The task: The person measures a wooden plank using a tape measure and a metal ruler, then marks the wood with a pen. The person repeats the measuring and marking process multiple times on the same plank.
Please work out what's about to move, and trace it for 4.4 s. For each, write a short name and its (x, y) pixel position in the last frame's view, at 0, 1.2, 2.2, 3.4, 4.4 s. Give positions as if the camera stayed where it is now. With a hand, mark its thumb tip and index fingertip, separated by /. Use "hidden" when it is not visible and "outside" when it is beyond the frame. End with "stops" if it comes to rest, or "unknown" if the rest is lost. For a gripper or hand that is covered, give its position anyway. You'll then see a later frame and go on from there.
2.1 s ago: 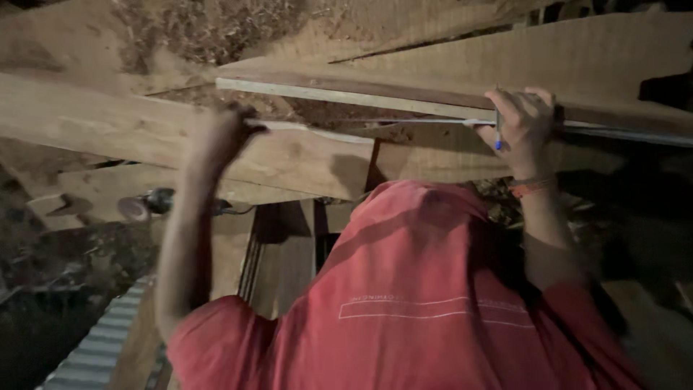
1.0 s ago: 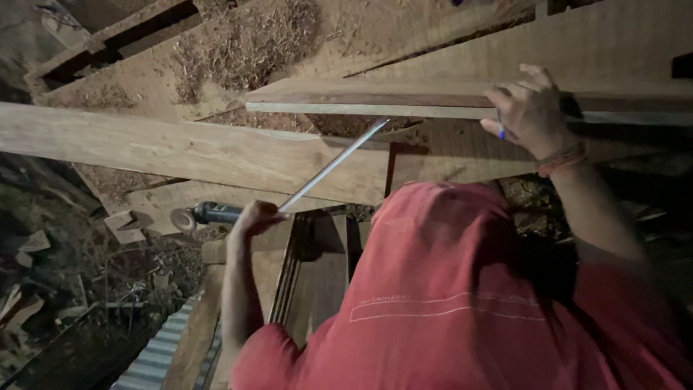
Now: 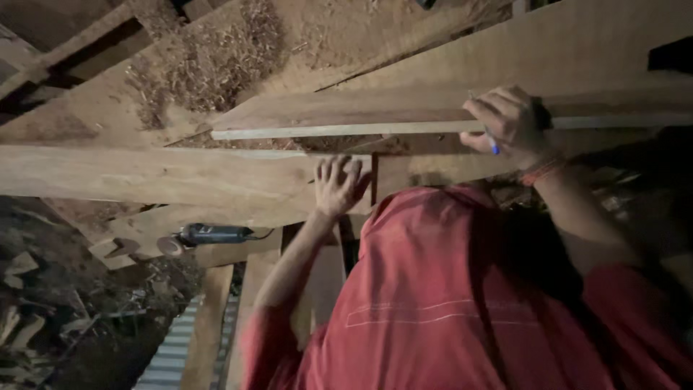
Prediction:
blue tape measure: (342, 179) (337, 199) stops
metal try square ruler: hidden (345, 1) (346, 91) (363, 114) (368, 123)
white pen with blue cap: (487, 132) (474, 130) (475, 130) (457, 143) (454, 146)
left hand: (368, 172)/(359, 159) (316, 32)/outside (342, 162)/(354, 140) (350, 156)/(364, 141) (355, 162)/(369, 149)
right hand: (463, 132)/(470, 107) (455, 137)/(460, 110) (452, 134)/(458, 111) (440, 146)/(446, 125) (439, 149)/(446, 132)

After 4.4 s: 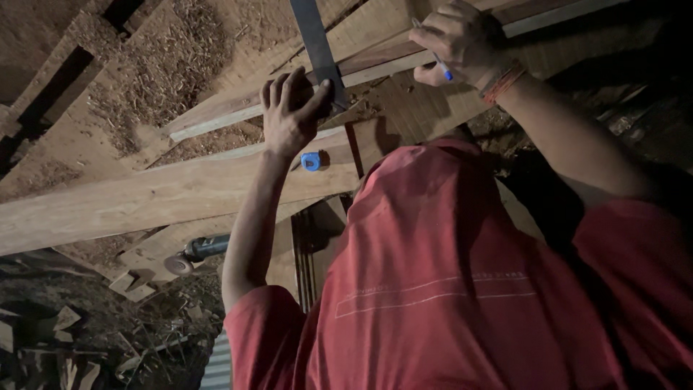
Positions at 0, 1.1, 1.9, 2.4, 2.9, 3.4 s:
metal try square ruler: (319, 52) (331, 57) (335, 60) (336, 58) stops
white pen with blue cap: (435, 54) (441, 60) (384, 89) (390, 88) (376, 77) (374, 88)
left hand: (319, 109)/(329, 83) (333, 108)/(341, 85) (327, 104)/(345, 77) (330, 100)/(346, 74) stops
right hand: (418, 64)/(421, 37) (424, 67)/(426, 41) (366, 80)/(369, 72) (366, 80)/(364, 74) (358, 74)/(356, 62) (357, 78)/(355, 66)

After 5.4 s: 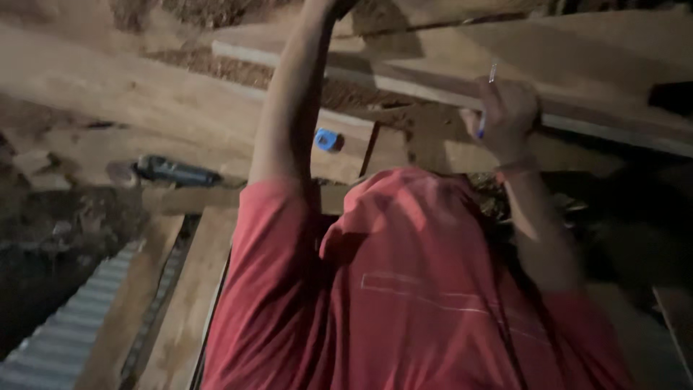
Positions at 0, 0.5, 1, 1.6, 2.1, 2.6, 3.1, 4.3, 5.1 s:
blue tape measure: (325, 139) (321, 136) (372, 135) (383, 71) (380, 73) (379, 76) (374, 68) (311, 77) (316, 71)
white pen with blue cap: (486, 103) (486, 100) (483, 99) (478, 108) (421, 54) outside (573, 120) (515, 118) (523, 116)
right hand: (464, 109)/(479, 82) (464, 110)/(480, 86) (456, 109)/(476, 88) (444, 100)/(459, 73) (402, 68)/(403, 47) (659, 81)/(673, 77) (547, 97)/(585, 70) (475, 123)/(517, 91) (481, 127)/(515, 95)

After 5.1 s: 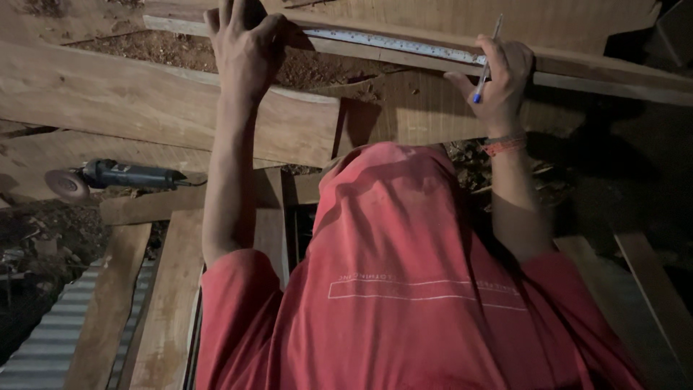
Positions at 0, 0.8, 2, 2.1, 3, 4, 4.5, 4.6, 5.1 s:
blue tape measure: (269, 30) (270, 33) (271, 36) (271, 38) (276, 39) stops
white pen with blue cap: (487, 63) (485, 65) (484, 70) (485, 67) (426, 86) (427, 82) (428, 81) (428, 81) (505, 92)
right hand: (447, 79)/(478, 43) (446, 78)/(476, 50) (446, 79)/(474, 52) (448, 80)/(474, 51) (412, 71)/(409, 66) (409, 70)/(407, 67) (409, 69)/(408, 68) (409, 69)/(408, 68) (491, 64)/(485, 43)

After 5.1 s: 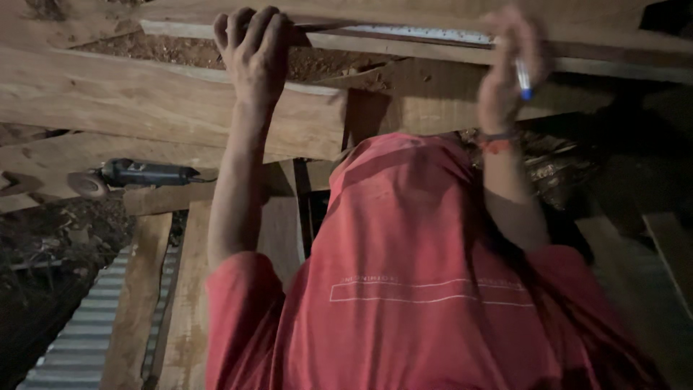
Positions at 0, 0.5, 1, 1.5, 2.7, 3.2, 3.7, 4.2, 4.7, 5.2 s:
blue tape measure: (274, 32) (258, 74) (282, 128) stops
metal try square ruler: hidden hidden outside hidden (371, 7) (372, 15) stops
white pen with blue cap: (522, 71) (528, 59) (533, 68) (533, 78) (503, 58) (497, 66) (489, 76) (398, 67) (396, 82) (408, 87)
left hand: (287, 26)/(282, 15) (278, 65)/(267, 56) (289, 131)/(276, 107) outside (346, 64)/(372, 40) (339, 60)/(372, 41) (338, 62)/(371, 41) (344, 58)/(375, 39) (350, 58)/(378, 39) (351, 55)/(378, 36)
right hand: (507, 41)/(501, 18) (482, 74)/(521, 32) (485, 73)/(525, 44) (493, 71)/(522, 43) (468, 59)/(498, 35) (468, 59)/(492, 32) (464, 66)/(485, 29) (390, 56)/(396, 38) (390, 64)/(393, 52) (390, 61)/(392, 59)

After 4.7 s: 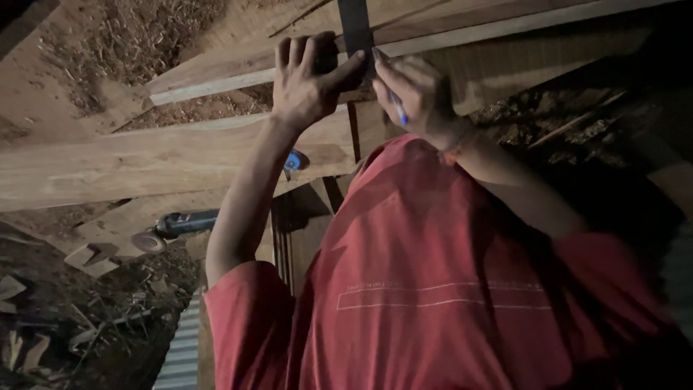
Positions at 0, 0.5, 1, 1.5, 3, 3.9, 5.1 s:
metal try square ruler: (356, 28) (356, 27) (355, 19) outside outside (315, 11) (139, 126)
white pen with blue cap: (392, 92) (409, 92) (393, 68) (392, 61) (410, 56) (355, 77) (392, 33)
left hand: (341, 79)/(363, 52) (342, 75)/(363, 49) (338, 80)/(365, 48) (340, 74)/(356, 41) (342, 77)/(357, 38) (319, 82)/(332, 49) (213, 170)/(194, 150)
right hand: (380, 76)/(381, 62) (382, 71)/(384, 68) (379, 56)/(376, 47) (368, 52)/(366, 41) (381, 45)/(379, 30) (340, 71)/(335, 51) (376, 61)/(380, 24)

